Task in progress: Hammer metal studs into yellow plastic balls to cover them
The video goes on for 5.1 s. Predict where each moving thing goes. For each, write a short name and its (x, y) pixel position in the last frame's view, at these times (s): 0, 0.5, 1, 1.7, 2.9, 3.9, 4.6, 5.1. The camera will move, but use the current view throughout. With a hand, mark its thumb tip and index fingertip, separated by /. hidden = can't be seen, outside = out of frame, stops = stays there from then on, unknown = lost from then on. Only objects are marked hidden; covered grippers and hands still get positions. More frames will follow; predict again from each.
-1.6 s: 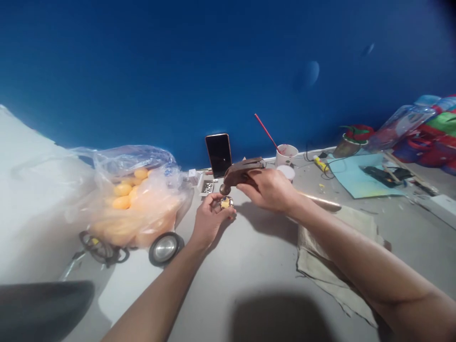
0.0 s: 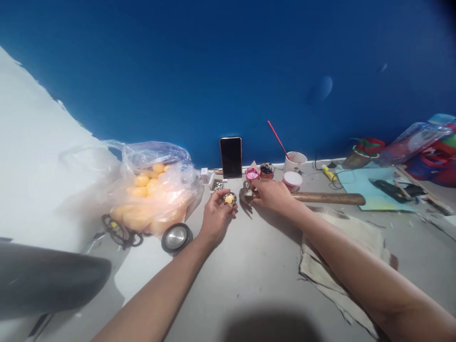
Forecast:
yellow ball covered with metal studs: (229, 199) (229, 198) (227, 198) (225, 203) (235, 199) (241, 206) (242, 205) (238, 203)
claw hammer with wooden handle: (298, 197) (295, 205) (298, 207) stops
left hand: (235, 204)/(229, 193) (232, 200)/(227, 192) (229, 200)/(227, 191) (228, 202)/(228, 199) (240, 203)/(233, 194) (247, 210)/(241, 204) (248, 210)/(241, 204) (243, 208)/(237, 201)
right hand: (255, 198)/(254, 190) (253, 202)/(257, 197) (261, 207)/(263, 202) (243, 197)/(245, 200) (240, 197)/(233, 198) (219, 182)/(220, 183) (220, 186)/(220, 186) (221, 178)/(224, 182)

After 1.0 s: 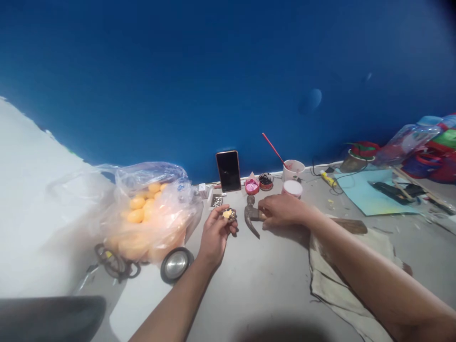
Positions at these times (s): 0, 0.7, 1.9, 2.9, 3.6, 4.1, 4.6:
yellow ball covered with metal studs: (229, 216) (227, 222) (237, 215) (244, 224) (244, 222) (241, 220) (232, 214)
left hand: (231, 218)/(228, 208) (230, 220)/(230, 217) (242, 221)/(234, 210) (250, 228)/(243, 220) (251, 228)/(244, 220) (246, 226)/(239, 217) (239, 220)/(229, 211)
right hand: (264, 221)/(266, 216) (245, 212)/(247, 214) (242, 214)/(234, 214) (219, 198)/(220, 198) (220, 201)/(220, 201) (220, 194)/(224, 198) (248, 208)/(253, 209)

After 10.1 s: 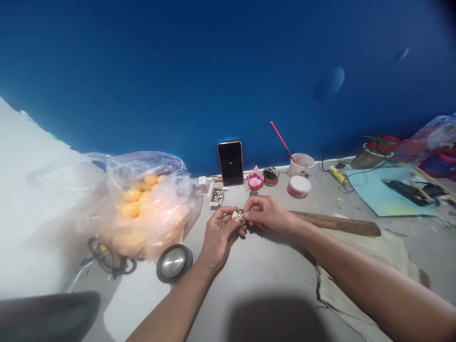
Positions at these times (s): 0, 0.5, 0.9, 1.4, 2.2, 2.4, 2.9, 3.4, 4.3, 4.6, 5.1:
yellow ball covered with metal studs: (239, 217) (239, 217) (236, 216) (236, 217) (231, 211) (233, 213) (233, 214) (231, 213) (237, 219) stops
claw hammer with wooden handle: (311, 219) (311, 219) (311, 219) (311, 219) (307, 218) (307, 218) (309, 218) (294, 206) (294, 216) (295, 214) (292, 198)
left hand: (241, 217)/(235, 211) (235, 214)/(237, 211) (232, 212)/(236, 205) (232, 213)/(237, 205) (239, 219)/(230, 204) (240, 220)/(231, 205) (242, 221)/(231, 208) (240, 221)/(231, 208) (247, 227)/(241, 214) stops
right hand: (242, 217)/(248, 217) (242, 218)/(248, 217) (244, 224)/(247, 222) (243, 226)/(248, 226) (266, 218)/(267, 210) (265, 219)/(267, 213) (263, 217)/(266, 211) (258, 207)/(263, 202) (259, 210)/(257, 205) (261, 208)/(258, 203) (260, 207)/(257, 198)

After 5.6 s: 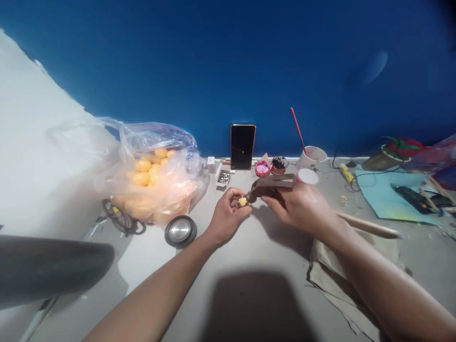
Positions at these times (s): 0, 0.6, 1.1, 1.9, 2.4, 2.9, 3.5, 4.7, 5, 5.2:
claw hammer with wooden handle: (303, 200) (299, 191) (304, 199) (302, 193) (307, 197) (303, 196) (309, 201) (304, 190) (303, 193) (307, 199)

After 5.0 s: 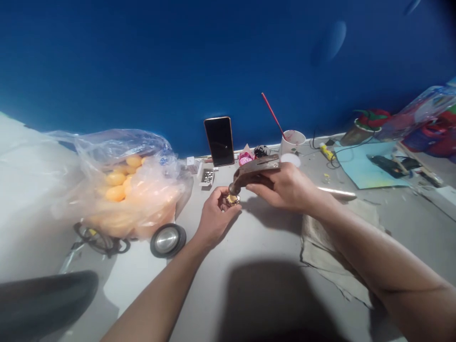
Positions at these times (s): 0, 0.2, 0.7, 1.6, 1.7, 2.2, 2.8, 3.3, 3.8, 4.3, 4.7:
yellow ball covered with metal studs: (232, 199) (231, 201) (228, 200) (227, 200) (227, 199) (227, 198) (225, 197) (227, 200) (225, 195) (228, 196) (223, 196)
left hand: (240, 207)/(234, 196) (239, 207)/(230, 196) (237, 205)/(234, 191) (240, 205)/(235, 192) (238, 205)/(234, 191) (240, 204)/(233, 193) (235, 205)/(232, 188) (239, 204)/(231, 195) (234, 201)/(229, 186) (239, 202)/(229, 193) (235, 202)/(223, 191)

